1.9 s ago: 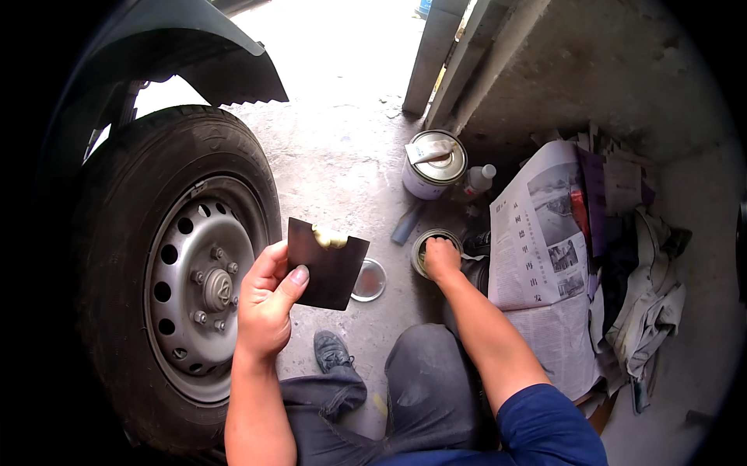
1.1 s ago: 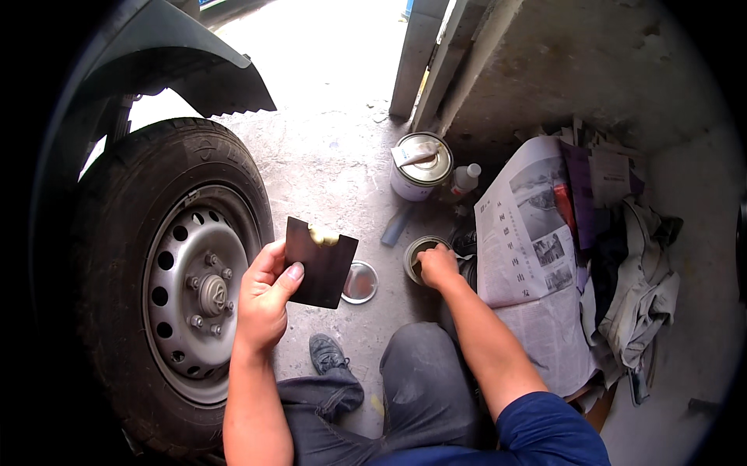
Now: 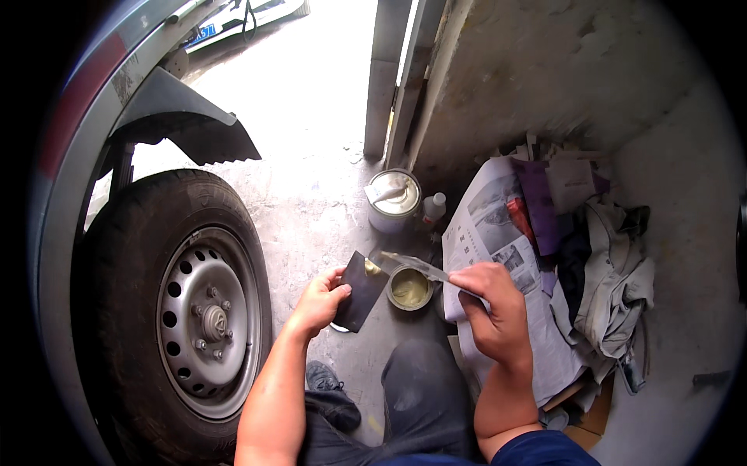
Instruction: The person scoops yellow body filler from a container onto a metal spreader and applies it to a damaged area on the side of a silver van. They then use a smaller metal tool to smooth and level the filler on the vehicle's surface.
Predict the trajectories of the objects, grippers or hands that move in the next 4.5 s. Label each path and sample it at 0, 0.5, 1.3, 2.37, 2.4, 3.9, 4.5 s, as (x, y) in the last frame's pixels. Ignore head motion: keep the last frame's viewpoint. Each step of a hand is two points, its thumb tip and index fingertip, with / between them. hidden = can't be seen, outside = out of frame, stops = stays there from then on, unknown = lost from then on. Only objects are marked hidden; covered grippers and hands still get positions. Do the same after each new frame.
metal spreader with a blob of yellow filler: (360, 291) (346, 310) (345, 277) (335, 318) (334, 319) (269, 341) (286, 320)
dark metal scraper blade: (414, 266) (395, 296) (440, 257) (366, 286) (367, 283) (265, 300) (285, 277)
round metal can lid: (340, 326) (340, 326) (340, 326) hidden hidden (344, 313) (411, 285)
left hand: (349, 288)/(357, 271) (336, 305)/(347, 279) (327, 286)/(330, 259) (326, 311)/(334, 287) (326, 312)/(333, 288) (256, 341)/(249, 318) (272, 321)/(268, 296)
right hand: (466, 293)/(456, 279) (433, 320)/(432, 320) (454, 275)/(462, 246) (404, 306)/(380, 300) (402, 304)/(379, 297) (356, 302)/(357, 298) (408, 310)/(405, 307)

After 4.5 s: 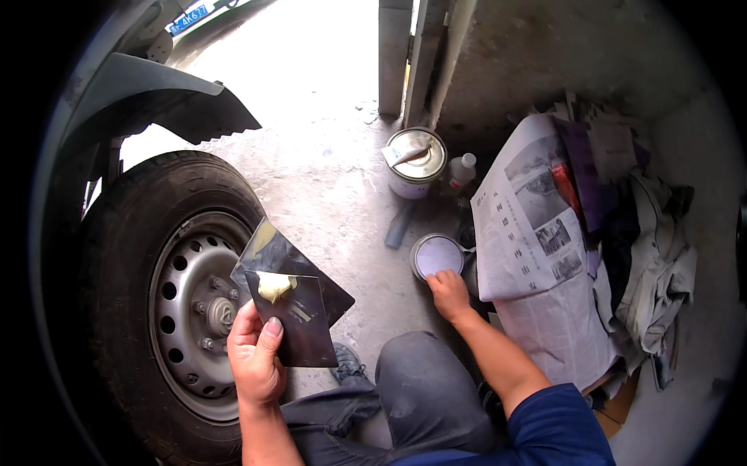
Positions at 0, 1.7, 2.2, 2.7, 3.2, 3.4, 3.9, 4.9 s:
right hand: (434, 285)/(431, 282) outside outside unknown

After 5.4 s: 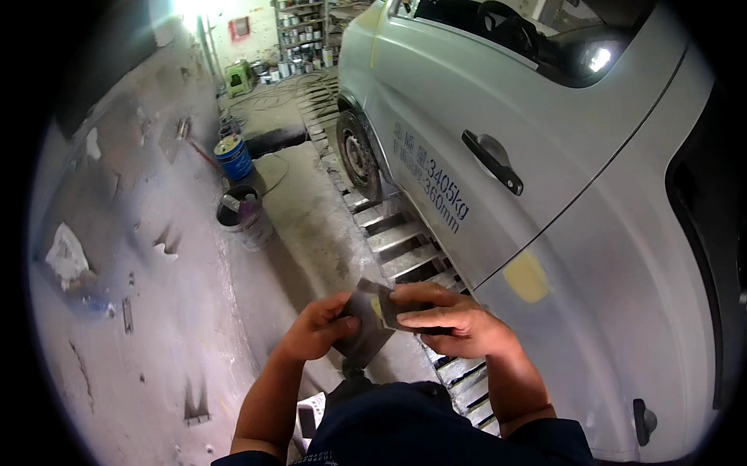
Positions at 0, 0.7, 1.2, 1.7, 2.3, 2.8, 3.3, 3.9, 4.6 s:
metal spreader with a blob of yellow filler: (365, 325) (402, 230) (405, 178) (413, 227) (385, 264) stops
dark metal scraper blade: (406, 311) (445, 215) (454, 222) (507, 284) (532, 274) (530, 274) (531, 267) (528, 271) (525, 272)
left hand: (357, 325)/(369, 303) (394, 233)/(399, 217) (398, 188)/(397, 180) (407, 219)/(409, 221) (381, 259)/(384, 259) (384, 260)/(382, 263) stops
right hand: (431, 334)/(403, 322) (438, 243)/(441, 216) (443, 242)/(453, 222) (485, 287)/(508, 278) (513, 276)/(533, 265) (507, 276)/(528, 263) (509, 273)/(528, 259) (506, 275)/(525, 261) (505, 276)/(522, 262)

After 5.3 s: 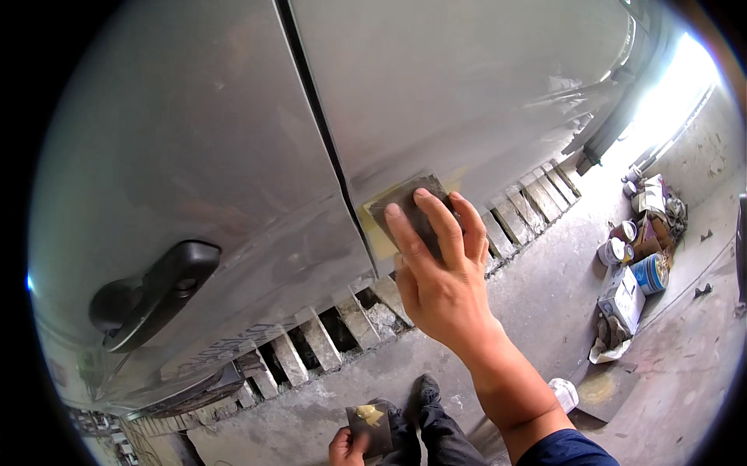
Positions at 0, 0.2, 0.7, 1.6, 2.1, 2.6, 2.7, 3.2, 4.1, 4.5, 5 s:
metal spreader with a blob of yellow filler: (370, 429) (370, 429) (371, 430) (359, 419) (331, 367) (329, 387) (332, 389) (333, 393) (333, 391) (317, 388) (365, 416)
dark metal scraper blade: (411, 211) (405, 214) (407, 213) (406, 229) (397, 381) (410, 212) (408, 210) (418, 225) (419, 299) (400, 360) (355, 366)
left hand: (366, 435)/(362, 430) (367, 434)/(363, 431) (367, 435)/(363, 431) (354, 426)/(349, 417) (326, 383)/(316, 353) (322, 402)/(316, 380) (326, 403)/(320, 384) (330, 406)/(323, 388) (330, 404)/(324, 385) (313, 402)/(306, 374) (353, 429)/(352, 403)
right hand: (410, 264)/(390, 217) (401, 262)/(381, 218) (406, 259)/(385, 217) (407, 273)/(385, 235) (420, 407)/(392, 382) (415, 250)/(388, 228) (412, 249)/(385, 227) (417, 263)/(398, 233) (411, 334)/(400, 294) (417, 389)/(397, 358) (385, 284)/(401, 291)

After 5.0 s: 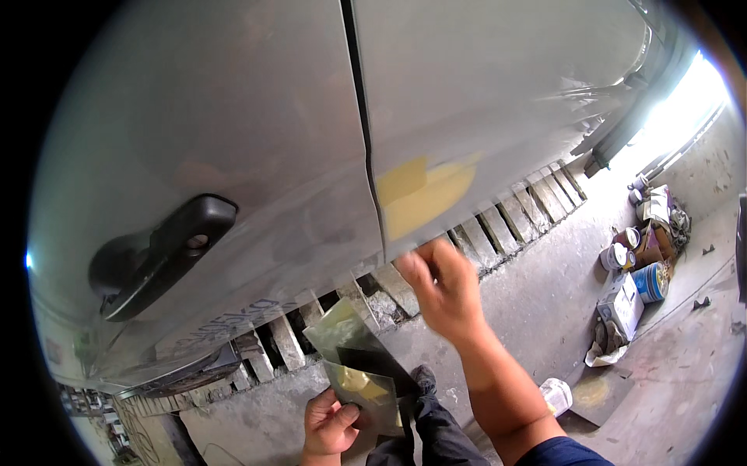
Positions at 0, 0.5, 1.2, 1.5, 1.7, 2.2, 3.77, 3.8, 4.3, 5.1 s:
metal spreader with a blob of yellow filler: (365, 400) (359, 407) (357, 409) (357, 408) (357, 408) (359, 409) (364, 336) (365, 335) (355, 350) (366, 369)
dark metal scraper blade: (358, 347) (351, 359) (350, 362) (351, 362) (352, 362) (357, 356) (406, 321) (405, 321) (471, 210) (457, 177)
left hand: (353, 413)/(353, 385) (346, 420)/(343, 394) (343, 419)/(339, 393) (342, 420)/(339, 393) (343, 420)/(341, 393) (342, 419)/(342, 392) (376, 360)/(369, 334) (376, 360)/(372, 335) (355, 370)/(352, 355) (365, 381)/(363, 371)
right hand: (396, 262)/(411, 270) (383, 192)/(419, 216) (406, 236)/(381, 188) (425, 223)/(388, 177) (426, 227)/(403, 175) (432, 250)/(441, 228) (422, 364)/(408, 333) (420, 363)/(406, 333) (461, 253)/(455, 206) (451, 222)/(440, 174)

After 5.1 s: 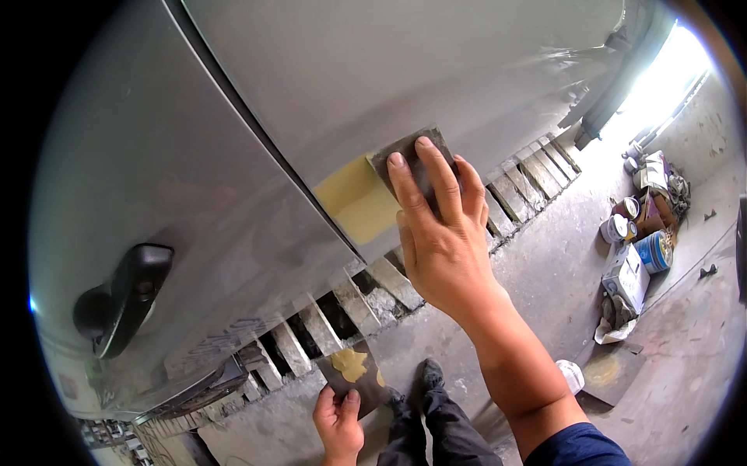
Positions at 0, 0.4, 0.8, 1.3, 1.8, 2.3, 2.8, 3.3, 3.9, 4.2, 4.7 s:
metal spreader with a blob of yellow filler: (353, 379) (352, 377) (350, 374) (352, 372) (352, 371) (354, 372) (354, 371) (357, 368) (358, 369) (358, 371) (349, 361)
dark metal scraper blade: (416, 170) (410, 169) (417, 195) (434, 165) (436, 163) (436, 171) (456, 154) (453, 150) (451, 165) (438, 157) (406, 257)
left hand: (352, 391)/(350, 380) (354, 394)/(347, 375) (351, 389)/(346, 374) (353, 388)/(347, 369) (353, 387)/(345, 368) (354, 386)/(345, 367) (355, 385)/(346, 364) (357, 383)/(349, 365) (357, 384)/(350, 365) (357, 385)/(350, 367) (343, 374)/(335, 350)
right hand: (416, 221)/(394, 170) (414, 221)/(390, 169) (419, 242)/(396, 199) (435, 213)/(416, 164) (435, 210)/(417, 161) (440, 219)/(419, 168) (461, 204)/(442, 153) (458, 205)/(439, 151) (453, 213)/(435, 163) (444, 214)/(423, 158) (431, 315)/(406, 269)

